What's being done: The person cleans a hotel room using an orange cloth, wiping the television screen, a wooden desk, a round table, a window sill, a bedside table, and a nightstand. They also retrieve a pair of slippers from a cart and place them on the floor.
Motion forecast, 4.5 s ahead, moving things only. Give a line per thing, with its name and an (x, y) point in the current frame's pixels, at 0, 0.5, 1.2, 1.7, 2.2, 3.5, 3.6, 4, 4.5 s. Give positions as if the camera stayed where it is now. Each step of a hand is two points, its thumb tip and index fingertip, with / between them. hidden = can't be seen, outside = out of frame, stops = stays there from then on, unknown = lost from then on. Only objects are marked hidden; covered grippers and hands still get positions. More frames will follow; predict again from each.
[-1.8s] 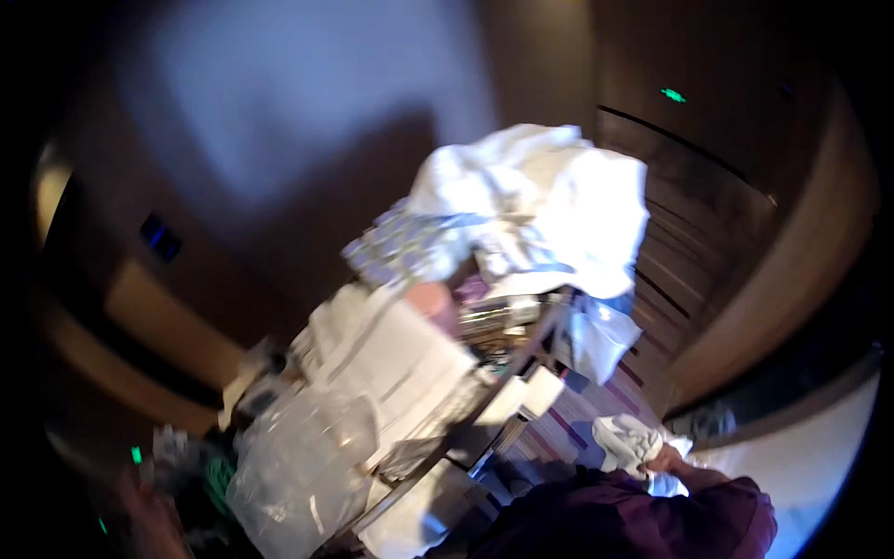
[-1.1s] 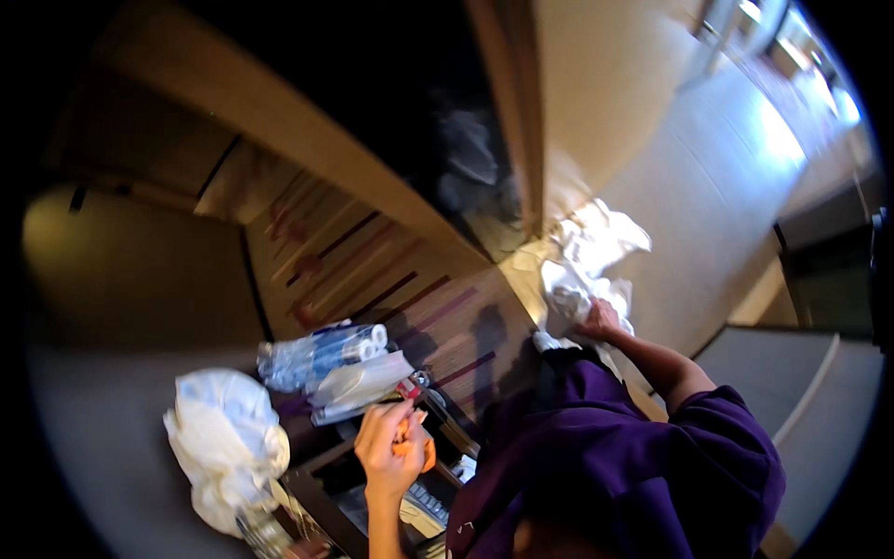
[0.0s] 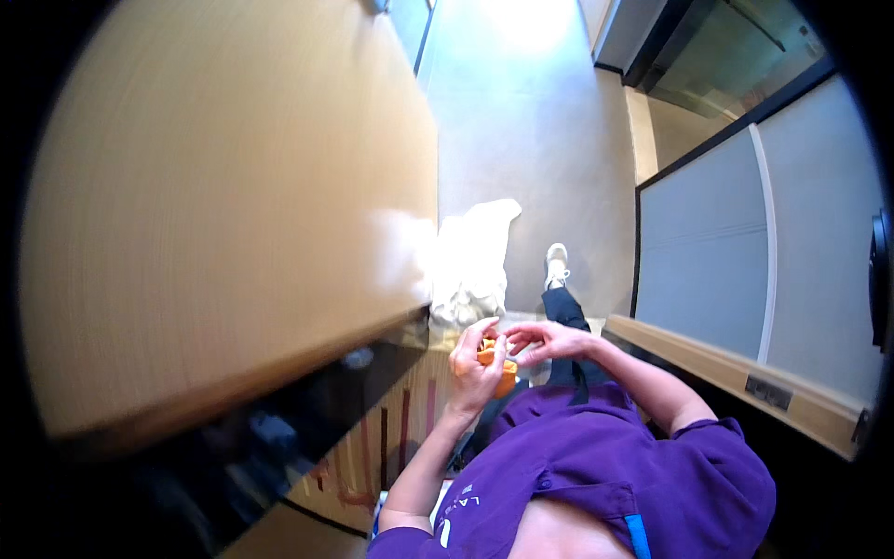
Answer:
orange cloth: (497, 366) (578, 123) outside outside outside outside outside outside outside
left hand: (503, 342)/(498, 326) (587, 113)/(557, 94) outside outside outside outside outside outside outside
right hand: (520, 363)/(501, 336) (578, 136)/(565, 141) outside outside outside outside outside outside outside

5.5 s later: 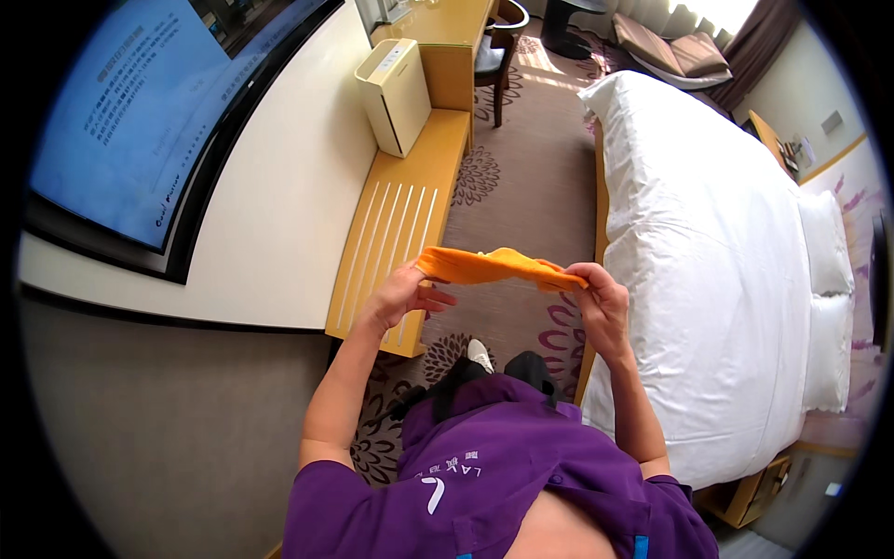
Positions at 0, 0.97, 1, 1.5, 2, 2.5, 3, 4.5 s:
orange cloth: (499, 267) (406, 139) (394, 139) (192, 250) (191, 259) (279, 92) (338, 20) hidden
left hand: (433, 266)/(448, 269) (414, 187)/(410, 182) (409, 197)/(407, 192) (343, 262)/(339, 258) (303, 257)/(302, 252) (309, 208)/(308, 204) (337, 146)/(336, 143) (323, 183)/(325, 178)
right hand: (578, 284)/(573, 273) (375, 166)/(367, 177) (368, 168)/(360, 178) (206, 269)/(189, 253) (207, 257)/(206, 259) (293, 85)/(280, 88) (343, 25)/(342, 26) unknown

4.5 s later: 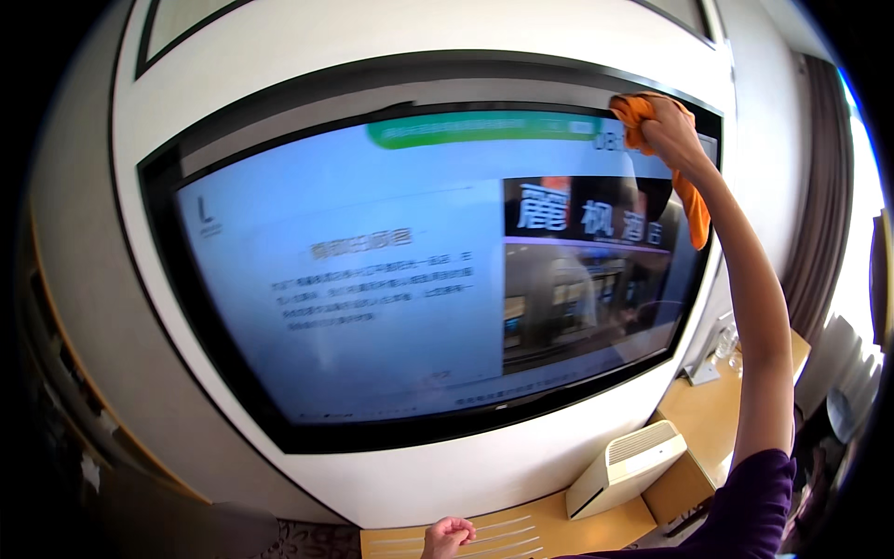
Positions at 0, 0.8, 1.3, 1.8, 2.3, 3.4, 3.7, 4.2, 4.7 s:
orange cloth: (645, 129) (196, 253) (316, 446) (186, 210) (186, 34) (649, 323) (680, 358) (640, 513) (672, 541)
left hand: (465, 530)/(469, 531) outside outside (269, 448)/(235, 426) (259, 440)/(247, 429) (585, 469)/(595, 462) (607, 501)/(613, 495) (595, 532)/(610, 524) (665, 542)/(660, 535)
right hand: (640, 127)/(628, 120) (156, 201)/(151, 189) (299, 471)/(288, 458) (185, 182)/(174, 150) (171, 64)/(177, 62) unknown

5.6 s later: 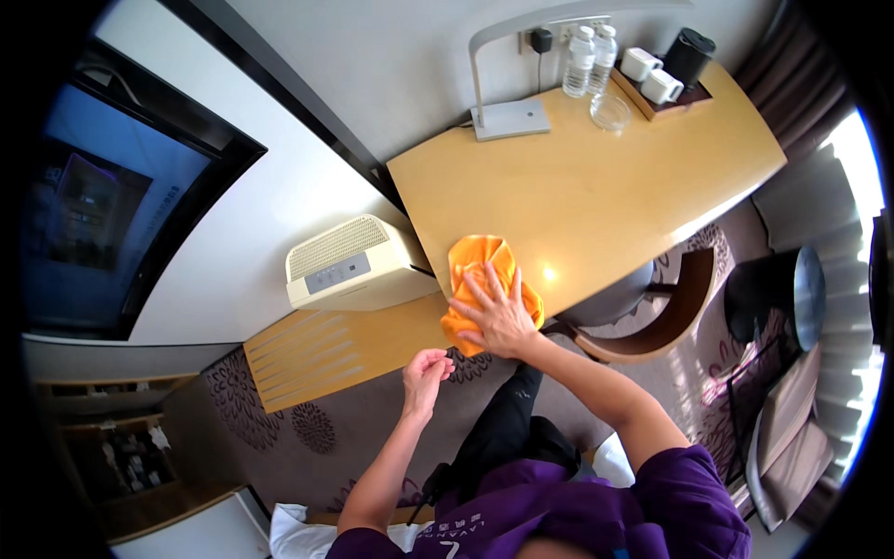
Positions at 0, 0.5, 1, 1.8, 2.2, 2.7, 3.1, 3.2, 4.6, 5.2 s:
orange cloth: (487, 284) (459, 244) (405, 189) (561, 176) (560, 124) (567, 210) (620, 208) (666, 188) (636, 59) (720, 140)
left hand: (442, 359)/(445, 353) (456, 300)/(457, 293) (449, 242)/(451, 236) (462, 50)/(459, 46) (466, 47)/(465, 44) (475, 52)/(468, 39) (605, 145)/(604, 140) (628, 175)/(627, 173) (668, 125)/(634, 102) (658, 107)/(638, 78)
right hand: (464, 333)/(457, 297) (463, 281)/(449, 252) (410, 221)/(395, 204) (550, 207)/(535, 182) (554, 137)/(552, 114) (554, 245)/(549, 215) (617, 232)/(602, 209) (670, 213)/(664, 187) (643, 75)/(631, 63) (731, 147)/(720, 134)

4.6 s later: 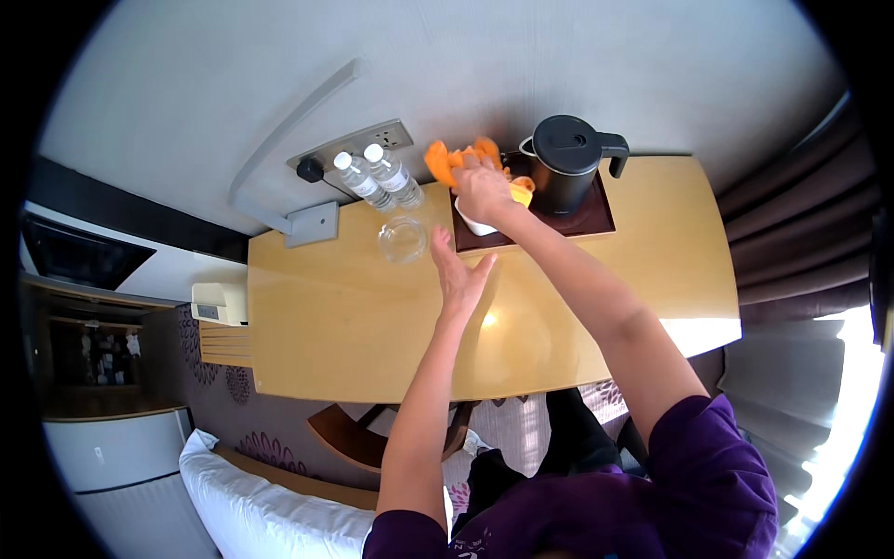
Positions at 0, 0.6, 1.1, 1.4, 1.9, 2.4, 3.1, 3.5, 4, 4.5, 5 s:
orange cloth: (468, 162) (558, 302) (566, 293) (654, 213) (705, 174) (735, 309) (672, 479) (717, 442) (670, 510) (678, 482) (673, 515)
left hand: (494, 257)/(441, 224) (487, 231)/(460, 190) (489, 182)/(470, 152) (474, 181)/(448, 154) (554, 309)/(555, 303) (586, 366)/(590, 359) (605, 439)/(611, 435) (637, 471)/(638, 469) (661, 479)/(661, 477) (677, 467)/(678, 466) (774, 486)/(778, 494)
right hand: (467, 187)/(460, 167) (573, 317)/(565, 294) (580, 316)/(568, 288) (635, 236)/(643, 210) (701, 194)/(706, 178) (713, 323)/(728, 302) (670, 474)/(677, 471) (703, 455)/(717, 442) (654, 508)/(672, 504) (663, 501)/(673, 496) (664, 524)/(671, 518)

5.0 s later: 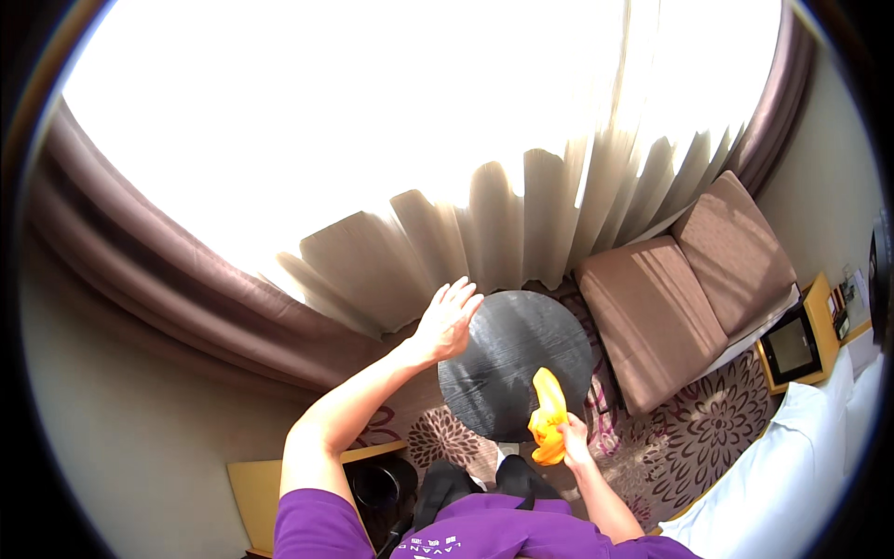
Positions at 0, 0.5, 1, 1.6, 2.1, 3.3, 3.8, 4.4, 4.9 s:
orange cloth: (548, 416) (552, 406) (516, 345) (549, 139) (315, 229) (658, 445) outside (724, 394) (745, 378)
sheer white curtain panel: (363, 154) (362, 107) (359, 148) (272, 178) (176, 254) (378, 135) stops
left hand: (462, 322)/(476, 296) (406, 168)/(415, 156) (330, 226)/(332, 216) (232, 238)/(232, 237) (148, 254)/(143, 248) (420, 390)/(437, 367) (655, 491)/(672, 481) (719, 440)/(718, 395) (752, 376)/(742, 364)
right hand: (558, 427)/(552, 415) (557, 412)/(555, 397) (530, 343)/(526, 331) (533, 143)/(541, 134) (299, 253)/(299, 236) (670, 444)/(666, 442) outside (731, 414)/(719, 403) (768, 394)/(765, 388)

